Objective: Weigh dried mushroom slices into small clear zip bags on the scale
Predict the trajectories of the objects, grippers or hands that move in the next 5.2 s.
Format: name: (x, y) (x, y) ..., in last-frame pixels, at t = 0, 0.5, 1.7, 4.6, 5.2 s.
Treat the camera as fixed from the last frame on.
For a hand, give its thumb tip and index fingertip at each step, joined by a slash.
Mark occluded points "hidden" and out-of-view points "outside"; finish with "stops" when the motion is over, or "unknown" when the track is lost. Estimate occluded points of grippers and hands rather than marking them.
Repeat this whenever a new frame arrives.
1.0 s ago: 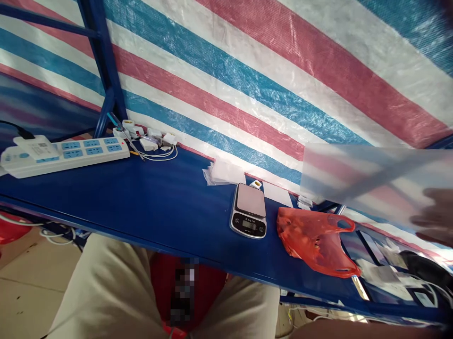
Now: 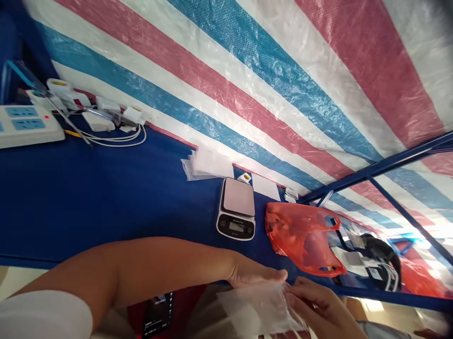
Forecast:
red plastic bag: (303, 237) (303, 237) (293, 235) (287, 233) (287, 233)
small clear zip bag: (260, 309) (255, 303) (253, 301) (263, 295) (260, 295)
handful of dried mushroom slices: hidden hidden hidden (303, 280) (291, 285)
left hand: (279, 278)/(286, 322) (278, 318)/(292, 330) (284, 321)/(293, 310) (280, 324)/(292, 296) (279, 317)/(292, 299)
right hand: (283, 290)/(282, 307) (289, 278)/(282, 278) (292, 235)/(289, 233) (299, 276)/(295, 266) (285, 293)/(283, 282)

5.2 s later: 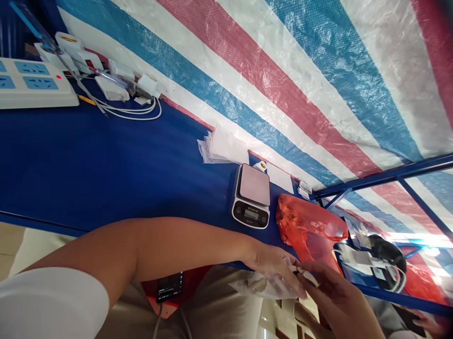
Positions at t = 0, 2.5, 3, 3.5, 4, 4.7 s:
small clear zip bag: (273, 282) (305, 280) (299, 281) (300, 282) (298, 287) (299, 278)
handful of dried mushroom slices: (306, 277) (290, 277) (282, 282) (285, 284) (284, 289) (283, 280)
left hand: (294, 306)/(304, 290) (293, 286)/(295, 259) (306, 292)/(304, 267) (313, 285)/(304, 278) (314, 301)/(297, 277) (307, 297)/(298, 268)

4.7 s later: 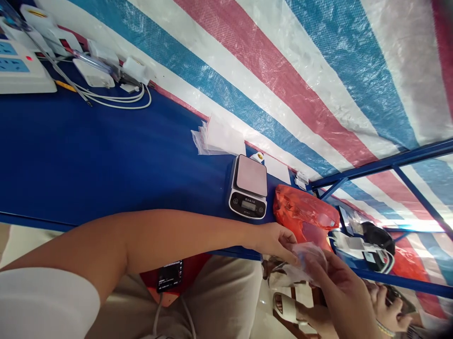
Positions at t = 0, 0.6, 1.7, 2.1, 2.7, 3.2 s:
small clear zip bag: (294, 265) (297, 224) (294, 211) (292, 211) (262, 181) (262, 181)
handful of dried mushroom slices: (279, 267) (280, 205) (276, 191) (275, 187) (254, 172) (254, 172)
left hand: (302, 282)/(294, 255) (288, 217)/(287, 200) (296, 205)/(289, 179) (294, 197)/(286, 173) (227, 138)/(214, 143) (228, 142)/(213, 148)
right hand: (306, 259)/(304, 249) (331, 236)/(324, 232) (302, 234)/(298, 228) (317, 225)/(304, 222) (287, 224)/(287, 244) (274, 225)/(279, 245)

